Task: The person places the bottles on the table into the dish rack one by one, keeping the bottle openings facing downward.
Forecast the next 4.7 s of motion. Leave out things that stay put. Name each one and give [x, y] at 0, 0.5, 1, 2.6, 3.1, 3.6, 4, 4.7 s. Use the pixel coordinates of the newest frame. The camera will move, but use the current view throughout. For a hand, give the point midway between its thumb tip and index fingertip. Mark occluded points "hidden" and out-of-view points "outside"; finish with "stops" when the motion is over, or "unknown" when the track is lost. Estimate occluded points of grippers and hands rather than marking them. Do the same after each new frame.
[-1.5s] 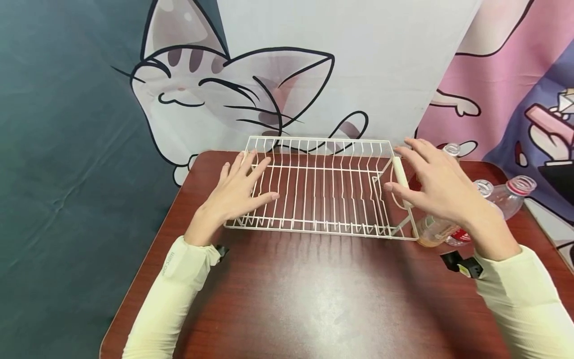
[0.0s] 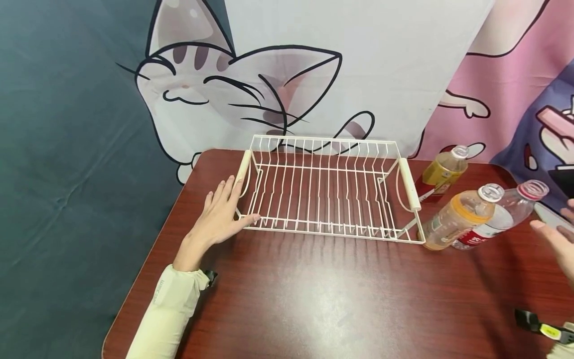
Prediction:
clear water bottle with red and white label: [498, 218] [498, 218] [498, 218] hidden hidden hidden [442, 128] [377, 159]
right hand: [557, 213] [527, 220] [503, 223] unknown

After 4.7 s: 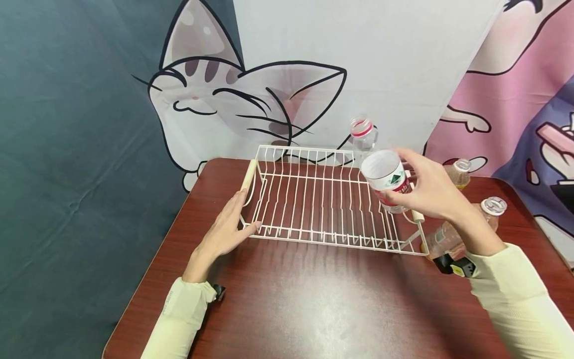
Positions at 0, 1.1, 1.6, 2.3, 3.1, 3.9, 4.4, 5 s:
clear water bottle with red and white label: [381, 170] [355, 178] [347, 184] [340, 188] [336, 182] [336, 178] [341, 179] [346, 178]
left hand: [251, 206] [311, 179] [326, 176] [326, 178] [315, 171] [311, 169] [317, 172] [319, 172]
right hand: [387, 173] [362, 183] [353, 188] [345, 192] [379, 181] [369, 192] [370, 180] [372, 177]

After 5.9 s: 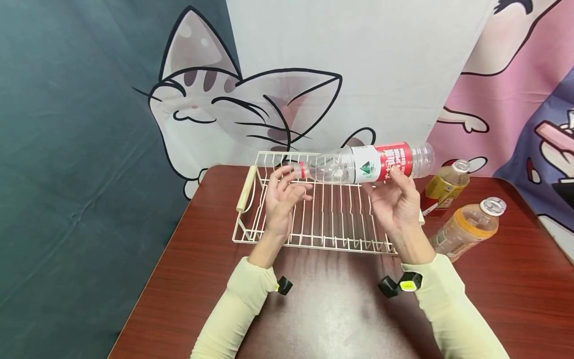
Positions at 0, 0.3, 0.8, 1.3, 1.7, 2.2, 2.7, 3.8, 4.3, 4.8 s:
clear water bottle with red and white label: [363, 165] [368, 156] [361, 145] [331, 142] [320, 155] [314, 164] [312, 168] stops
left hand: [298, 176] [287, 179] [277, 190] [268, 197] [268, 201] [266, 205] stops
right hand: [392, 158] [396, 146] [384, 129] [346, 122] [327, 131] [320, 142] [317, 146] [314, 154] [333, 141] [386, 120]

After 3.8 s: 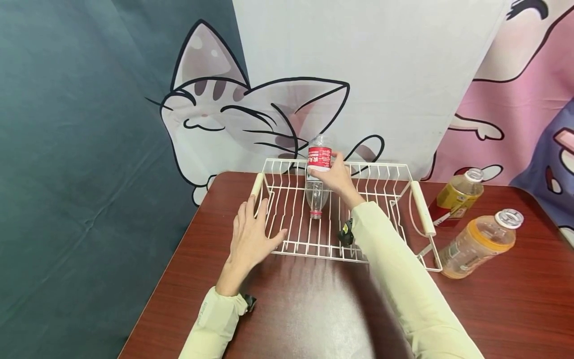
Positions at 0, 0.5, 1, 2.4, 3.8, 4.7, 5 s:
clear bottle with orange label: [479, 244] [479, 244] [479, 244] [479, 244] [499, 228] [505, 195] [495, 189]
right hand: [321, 161] [341, 148] [394, 127] [504, 240] [498, 229] [501, 196] [492, 191]

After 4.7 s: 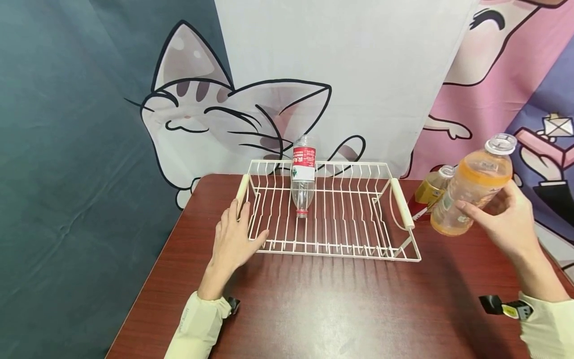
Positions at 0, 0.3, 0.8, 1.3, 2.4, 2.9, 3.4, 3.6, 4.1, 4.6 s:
clear bottle with orange label: [472, 187] [463, 182] [439, 171] [398, 174] [344, 189] [326, 195] [320, 198] [321, 198] [319, 197] [324, 193]
left hand: [256, 217] [256, 217] [257, 212] [274, 202] [309, 196] [313, 189] [313, 190] [314, 192] [311, 192] [302, 187]
right hand: [470, 190] [462, 185] [436, 174] [397, 174] [343, 190] [331, 197] [323, 200] [323, 200] [326, 198] [360, 190]

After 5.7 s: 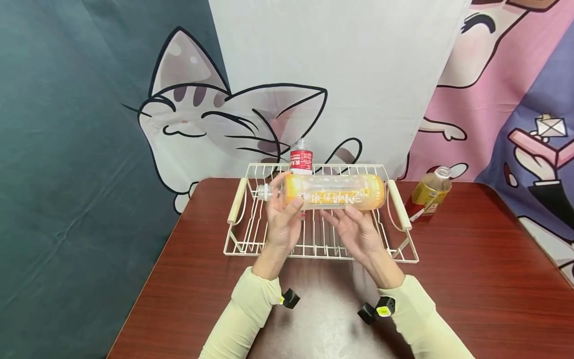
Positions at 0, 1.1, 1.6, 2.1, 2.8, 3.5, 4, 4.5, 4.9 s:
clear bottle with orange label: [326, 191] [343, 181] [366, 164] [370, 156] [371, 142] [348, 150] [339, 160] [332, 169] [329, 176]
left hand: [294, 186] [297, 192] [278, 197] [245, 199] [235, 204] [248, 215] [248, 219] stops
right hand: [345, 195] [360, 174] [381, 155] [382, 147] [380, 131] [356, 135] [345, 143] [337, 153] [333, 159]

